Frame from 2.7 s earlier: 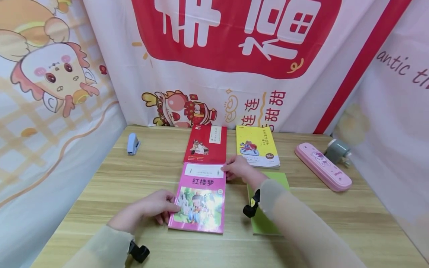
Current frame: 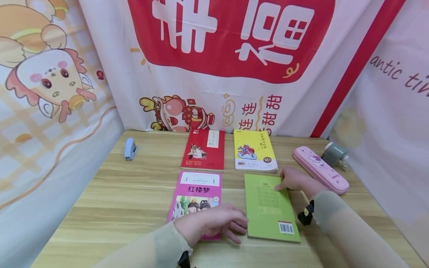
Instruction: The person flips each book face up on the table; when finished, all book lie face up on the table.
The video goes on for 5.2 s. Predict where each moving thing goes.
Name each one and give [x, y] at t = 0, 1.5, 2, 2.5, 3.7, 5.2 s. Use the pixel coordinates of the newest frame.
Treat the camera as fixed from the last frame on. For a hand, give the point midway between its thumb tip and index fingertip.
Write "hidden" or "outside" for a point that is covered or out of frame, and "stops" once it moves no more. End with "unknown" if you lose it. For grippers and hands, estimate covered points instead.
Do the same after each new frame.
green book: [270, 206] [270, 191] [264, 184] [261, 185] [263, 181] [274, 207]
left hand: [245, 220] [241, 215] [237, 197] [230, 191] [239, 201] [246, 208]
right hand: [274, 183] [280, 163] [279, 158] [280, 155] [280, 154] [267, 167]

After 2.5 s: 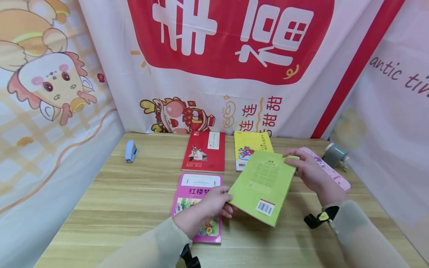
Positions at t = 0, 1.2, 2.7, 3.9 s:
green book: [262, 187] [264, 182] [275, 209] hidden
left hand: [231, 193] [240, 203] [247, 209] unknown
right hand: [281, 156] [280, 155] [268, 168] unknown

